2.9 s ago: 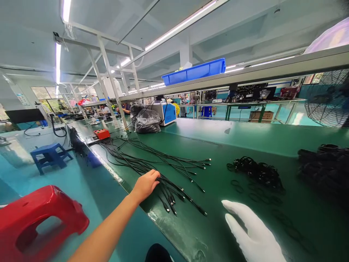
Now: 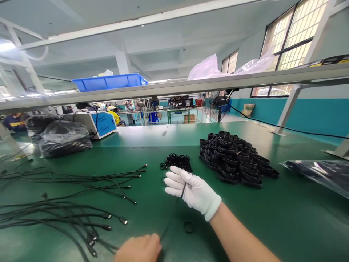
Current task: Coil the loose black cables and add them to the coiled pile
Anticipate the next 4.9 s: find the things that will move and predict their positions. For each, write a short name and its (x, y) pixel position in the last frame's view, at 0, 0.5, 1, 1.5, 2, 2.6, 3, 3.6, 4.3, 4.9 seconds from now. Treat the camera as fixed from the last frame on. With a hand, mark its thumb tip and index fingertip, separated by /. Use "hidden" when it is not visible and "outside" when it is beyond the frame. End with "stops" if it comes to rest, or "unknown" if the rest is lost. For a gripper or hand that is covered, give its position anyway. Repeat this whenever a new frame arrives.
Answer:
black cable: (178, 204) (169, 231) (173, 207) (170, 222) (170, 212) (168, 210) (168, 211) (162, 237) (169, 228) (178, 239)
left hand: (148, 236)/(150, 245) (157, 206)/(155, 211) unknown
right hand: (181, 172)/(173, 170) (164, 240)/(140, 241) (169, 195)/(161, 191) (168, 227)/(151, 223) (158, 210)/(152, 205) (164, 204)/(161, 201) (157, 206)/(152, 199) (149, 234)/(140, 248) (165, 246)/(157, 261) outside

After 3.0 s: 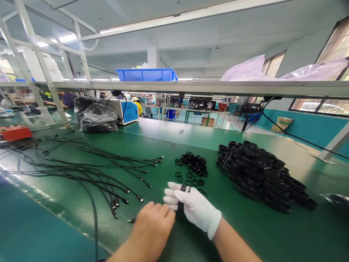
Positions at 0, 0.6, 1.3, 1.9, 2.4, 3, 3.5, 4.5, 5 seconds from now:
black cable: (182, 200) (175, 220) (181, 215) (189, 226) (186, 224) (186, 228) (173, 227) (175, 212) (172, 215)
left hand: (168, 215)/(168, 221) (159, 189)/(167, 191) (177, 207)/(174, 206) (179, 226)/(183, 224) unknown
right hand: (177, 192)/(170, 185) (167, 212)/(156, 221) (182, 225)/(172, 236) (178, 243)/(177, 246) (185, 247)/(173, 240) (182, 229)/(171, 226) unknown

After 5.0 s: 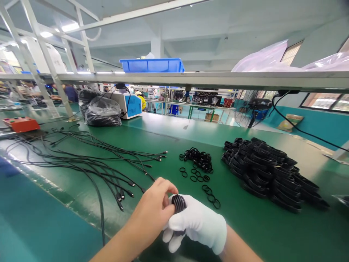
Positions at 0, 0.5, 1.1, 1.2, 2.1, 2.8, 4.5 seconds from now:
black cable: (179, 210) (173, 212) (179, 205) (180, 203) (181, 212) (194, 199) (190, 191)
black rubber band: (184, 175) (184, 175) (184, 175) (184, 175) (184, 175) (184, 175) (172, 198)
left hand: (169, 203)/(176, 200) (162, 201)/(175, 203) (179, 224)/(184, 215) (178, 222)/(184, 212) (172, 204)/(180, 200) (180, 173)/(182, 174) (171, 203)/(179, 190)
right hand: (169, 228)/(164, 222) (161, 239)/(163, 233) (170, 206)/(165, 204) (171, 206)/(166, 204) (173, 234)/(172, 231) (186, 198)/(181, 194) (181, 205)/(180, 183)

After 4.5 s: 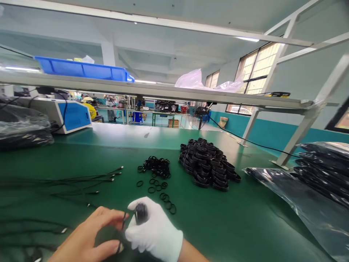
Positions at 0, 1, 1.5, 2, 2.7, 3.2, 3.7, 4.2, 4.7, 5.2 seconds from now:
black cable: (141, 215) (136, 226) (139, 231) (136, 240) (128, 229) (127, 234) (125, 239) (127, 231) (126, 228) (116, 239)
black rubber band: (122, 231) (141, 234) (132, 233) hidden hidden hidden hidden hidden hidden hidden
left hand: (117, 241)/(129, 218) (124, 255)/(132, 261) (128, 231)/(127, 231) (124, 227)/(135, 209) (131, 230)/(125, 236) (121, 228)/(126, 224) (114, 234)/(126, 230) (117, 219)/(124, 209) (117, 228)/(125, 212) (120, 221)/(124, 217)
right hand: (128, 238)/(131, 209) (134, 254)/(131, 229) outside/(130, 228) (137, 254)/(113, 241) (115, 259)/(121, 228) outside/(118, 236) outside/(111, 241) (132, 226)/(119, 231) (115, 249)/(118, 231) (108, 259)/(107, 259)

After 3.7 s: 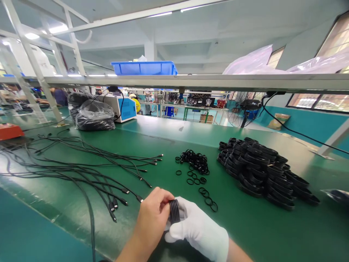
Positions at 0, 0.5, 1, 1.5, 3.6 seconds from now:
black cable: (174, 212) (176, 206) (175, 204) (168, 209) hidden
left hand: (164, 204)/(173, 205) (166, 193)/(171, 188) (168, 201)/(173, 190) (169, 196)/(172, 194) (168, 200)/(173, 198)
right hand: (168, 242)/(164, 209) (183, 203)/(170, 204) (170, 216)/(167, 203) (169, 222)/(163, 221) (265, 148)/(264, 139)

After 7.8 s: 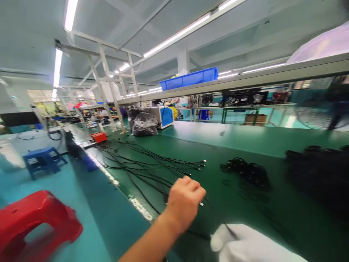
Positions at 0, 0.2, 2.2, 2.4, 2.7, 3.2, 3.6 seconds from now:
black cable: (202, 235) (228, 225) (257, 216) (262, 227) (254, 238) (249, 218) (252, 229)
left hand: (199, 197)/(207, 201) (224, 218)/(232, 223) (215, 225)/(217, 234) (237, 236)/(232, 242) (235, 207)/(234, 214) (229, 227)/(228, 233) (225, 209)/(232, 218)
right hand: (228, 242)/(217, 248) (233, 236)/(214, 251) (278, 180)/(265, 180) (256, 207)/(239, 206) (262, 245)/(221, 226) (248, 208)/(228, 201) (266, 231)/(233, 214)

